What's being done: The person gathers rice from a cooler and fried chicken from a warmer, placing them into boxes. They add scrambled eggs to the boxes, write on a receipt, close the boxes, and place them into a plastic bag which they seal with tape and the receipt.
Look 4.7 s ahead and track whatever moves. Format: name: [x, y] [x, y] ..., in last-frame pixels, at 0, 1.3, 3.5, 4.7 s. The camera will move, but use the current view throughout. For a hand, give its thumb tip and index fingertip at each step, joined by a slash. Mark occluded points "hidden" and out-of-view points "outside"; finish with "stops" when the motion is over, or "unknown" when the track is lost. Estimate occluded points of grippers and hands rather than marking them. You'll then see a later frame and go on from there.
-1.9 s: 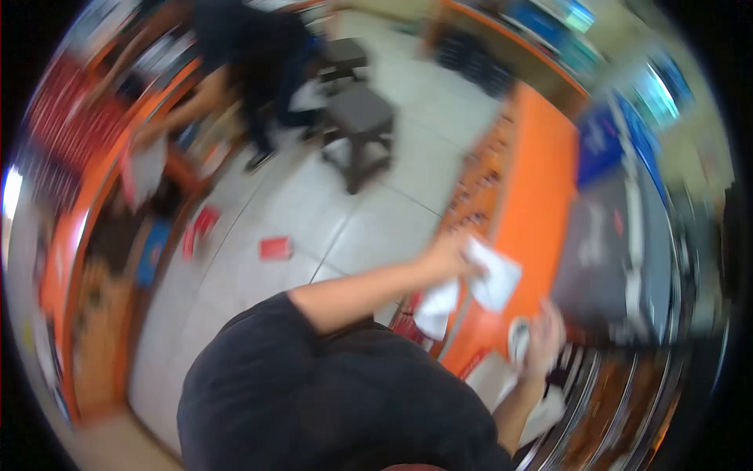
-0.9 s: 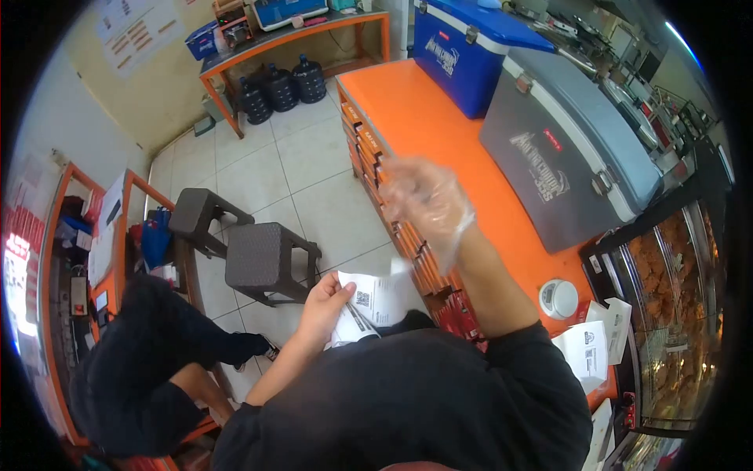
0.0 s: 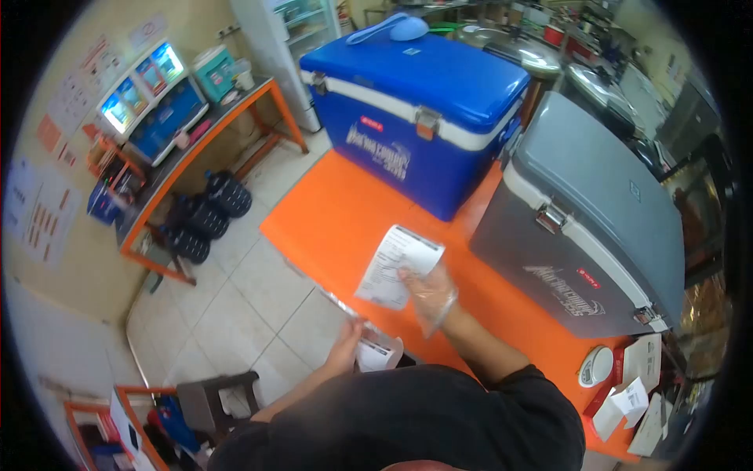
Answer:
long white order receipt: [376, 351] [520, 190] hidden [626, 144]
short white order receipt: [398, 267] [559, 219] hidden hidden
gray cooler lid: [612, 194] [612, 194] [637, 132] [624, 207]
rice ball in plain white wrapper: hidden hidden [654, 212] [658, 413]
rice ball in red-printed wrapper: hidden hidden [634, 225] [640, 412]
left hand: [364, 329]/[363, 320] [518, 241]/[543, 196] [635, 24]/[641, 22] [607, 152]/[625, 139]
right hand: [399, 272]/[396, 254] [562, 224]/[577, 201] [652, 231]/[647, 225] [651, 421]/[656, 407]

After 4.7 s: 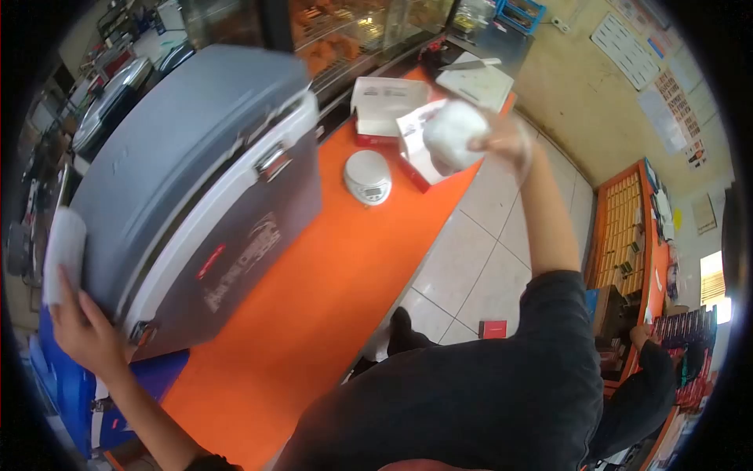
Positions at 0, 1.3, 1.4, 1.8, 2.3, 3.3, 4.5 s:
long white order receipt: [64, 253] [418, 281] [414, 282] [441, 250] [540, 111] [514, 59] [512, 72]
gray cooler lid: [171, 165] [174, 148] stops
rice ball in plain white wrapper: [459, 127] [375, 114] [374, 111] [397, 129] [576, 104] hidden hidden
rice ball in red-printed wrapper: [445, 155] [387, 214] [377, 213] [416, 153] [533, 76] [495, 38] [495, 38]
large red and white takeout box: [426, 147] [385, 210] [375, 208] [409, 139] [530, 64] [491, 34] [491, 34]
small red and white takeout box: [388, 110] [388, 110] [388, 110] [406, 126] [583, 104] [522, 41] [522, 41]
left hand: [75, 291]/[58, 261] [387, 265]/[383, 280] [379, 266]/[377, 281] [404, 209]/[392, 225] [530, 81]/[518, 85] [513, 53]/[507, 54] [498, 68]/[490, 59]
right hand: [466, 144]/[449, 124] [387, 111]/[383, 110] [401, 116]/[397, 111] [453, 149]/[451, 147] [598, 116]/[597, 121] [529, 52]/[527, 49] [516, 54]/[508, 44]

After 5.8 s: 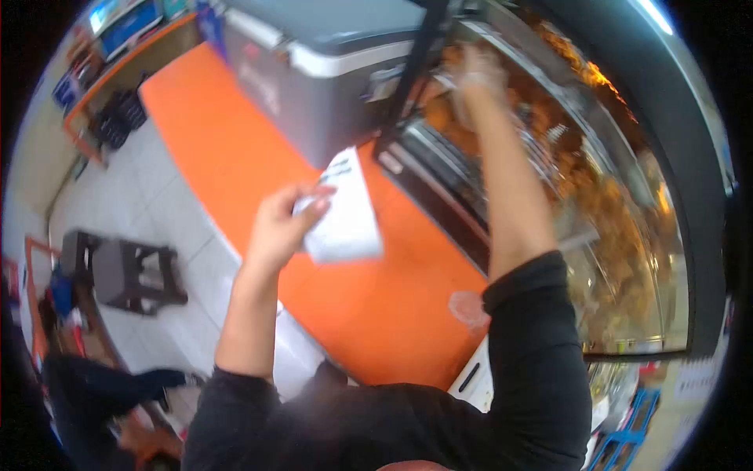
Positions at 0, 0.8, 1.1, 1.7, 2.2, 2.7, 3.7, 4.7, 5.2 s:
long white order receipt: [342, 212] [554, 319] [610, 390] [566, 402] [517, 384] [442, 275] [421, 191] [339, 264] [371, 260]
small dark fried chicken piece: hidden [525, 402] [515, 432] [558, 463] hidden hidden hidden hidden hidden
left hand: [325, 214]/[330, 197] [546, 318]/[557, 301] [607, 389]/[616, 380] [569, 406]/[574, 394] [508, 397]/[509, 375] [439, 256]/[431, 238] [414, 176]/[413, 167] [328, 259]/[330, 249] [359, 259]/[363, 250]
right hand: [457, 65]/[467, 48] [551, 410]/[539, 395] [548, 445]/[539, 433] outside/[576, 470] [585, 415]/[587, 411] [470, 350]/[469, 328] [446, 290]/[443, 275] [509, 93]/[522, 89] [543, 123]/[545, 118]

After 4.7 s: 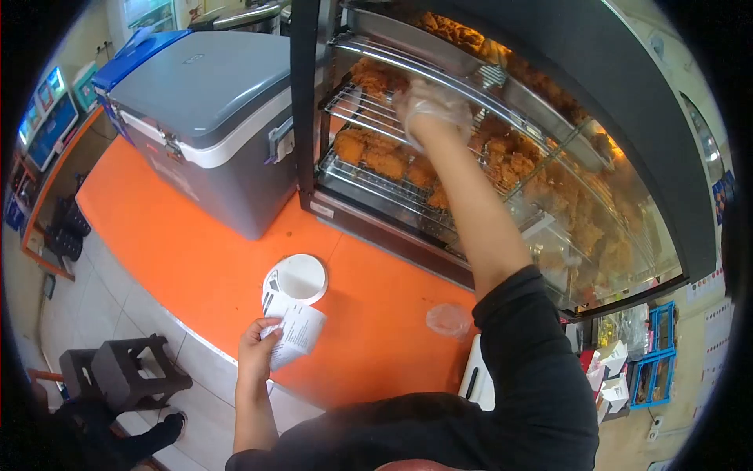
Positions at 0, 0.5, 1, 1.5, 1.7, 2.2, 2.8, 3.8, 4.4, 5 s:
long white order receipt: [293, 331] [320, 320] [484, 299] [523, 272] [475, 255] [586, 307] [568, 340] [564, 378] [574, 408] [641, 366]
rice ball in plain white wrapper: hidden hidden hidden hidden hidden hidden [596, 397] [596, 397] [608, 385] hidden
rice ball in red-printed wrapper: [598, 374] [598, 374] [598, 374] [598, 374] [598, 374] [598, 374] [598, 374] [585, 357] [588, 373] [588, 373]
small dark fried chicken piece: hidden hidden hidden [598, 405] [598, 405] [598, 405] [598, 405] [598, 405] [610, 387] [609, 387]
large golden fried chicken piece: hidden hidden [541, 257] [587, 361] [589, 384] [611, 384] [596, 369] [597, 360] [595, 388] [595, 388]
sliding glass warmer door: [582, 235] [582, 235] [582, 235] [561, 233] [502, 195] [560, 222] [560, 222] [560, 222] hidden hidden
left hand: [281, 330]/[279, 320] [307, 323]/[308, 312] [474, 291]/[487, 279] [520, 259]/[526, 262] [477, 243]/[482, 247] [597, 299]/[593, 302] [572, 341]/[566, 336] [578, 365]/[570, 362] [583, 384]/[575, 383] [640, 373]/[643, 357]
right hand: [403, 93]/[419, 81] [451, 112]/[453, 105] [552, 272]/[573, 256] [592, 369]/[608, 360] [595, 391]/[606, 383] [612, 381]/[618, 373] [599, 371]/[599, 362] [596, 377]/[596, 372] [602, 407]/[609, 392] [637, 388]/[639, 379]

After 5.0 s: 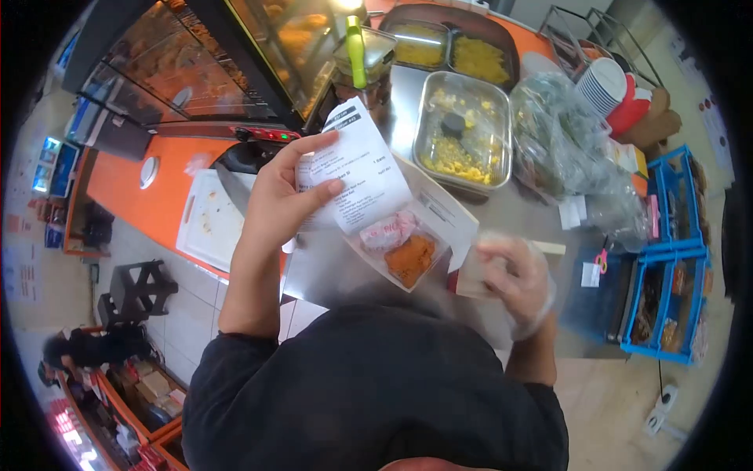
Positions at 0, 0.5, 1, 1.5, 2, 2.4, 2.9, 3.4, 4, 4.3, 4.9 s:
long white order receipt: [356, 168] [322, 253] [326, 279] [331, 279] [337, 261] stops
short white order receipt: hidden hidden [367, 266] [372, 275] [404, 247] [514, 263] [589, 277] [538, 299] [550, 315] stops
rice ball in plain white wrapper: hidden hidden [458, 275] [458, 275] [511, 284] [541, 289] [568, 294] [579, 282] [575, 273] [575, 273] hidden
small red and white takeout box: [500, 268] [500, 268] [500, 268] [500, 268] [500, 268] [525, 277] [592, 299] [598, 287] stops
small dark fried chicken piece: [501, 273] [499, 272] [499, 272] [499, 272] [499, 272] [544, 286] [586, 300] [588, 295] [591, 289] [591, 289] hidden
orange sauce packet: hidden hidden hidden hidden hidden hidden [672, 336] [672, 336] [675, 323] [677, 316] [584, 287]
left hand: [342, 187]/[335, 140] [310, 265]/[322, 221] [326, 283]/[331, 257] [325, 276]/[327, 260] [372, 277]/[381, 257] [498, 279]/[514, 258] [587, 289]/[592, 265] [535, 308]/[550, 290] [536, 321]/[548, 308] [541, 305]/[554, 283] [436, 314]/[440, 300]
right hand: [483, 274]/[486, 245] [377, 275]/[381, 265] [372, 278]/[382, 276] [392, 279]/[392, 277] [412, 272]/[417, 270] [508, 290]/[522, 264] [582, 311]/[590, 297] [581, 312]/[584, 306] [673, 323]/[674, 327] [679, 323]/[679, 322] [591, 284]/[591, 278]

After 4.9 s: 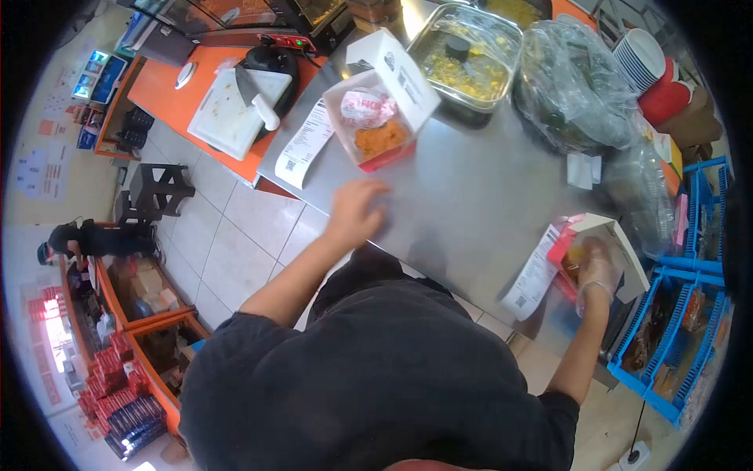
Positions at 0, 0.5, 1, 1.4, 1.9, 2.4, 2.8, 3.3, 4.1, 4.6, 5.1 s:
long white order receipt: [305, 144] [305, 138] [294, 164] [267, 101] hidden hidden hidden hidden hidden hidden hidden
rice ball in red-printed wrapper: [367, 107] [360, 104] [326, 120] [321, 109] [321, 109] [321, 109] [321, 109] [321, 109] hidden hidden hidden
large red and white takeout box: [379, 104] [375, 104] [339, 109] [333, 98] stops
large golden fried chicken piece: [381, 139] [373, 136] [369, 133] [365, 137] [365, 137] [365, 137] [365, 137] hidden hidden hidden hidden
metal tray of scrambled eggs: [466, 57] [466, 57] [466, 57] [466, 57] [464, 53] [464, 46] [469, 47] [463, 54] [454, 44] [459, 47] [462, 44]
small black portion cup: [458, 48] [458, 48] [458, 48] [458, 48] [454, 59] [451, 70] hidden hidden [457, 46] [424, 69] hidden
left hand: [380, 207]/[387, 190] [291, 169]/[299, 151] [289, 171]/[297, 154] [263, 34]/[275, 40] [411, 61]/[408, 53] [417, 57]/[417, 51] [420, 59]/[422, 48] [415, 68]/[410, 43] [409, 65]/[403, 41] [408, 70]/[408, 48] [409, 65]/[410, 46]
right hand: [589, 256]/[590, 248] [369, 158]/[374, 180] [382, 160]/[396, 169] [448, 57]/[462, 57] [460, 35]/[476, 40] [468, 65]/[474, 60] [478, 69]/[492, 82] [486, 66]/[498, 73] [468, 58]/[464, 40] [421, 70]/[423, 62] [448, 56]/[444, 49]

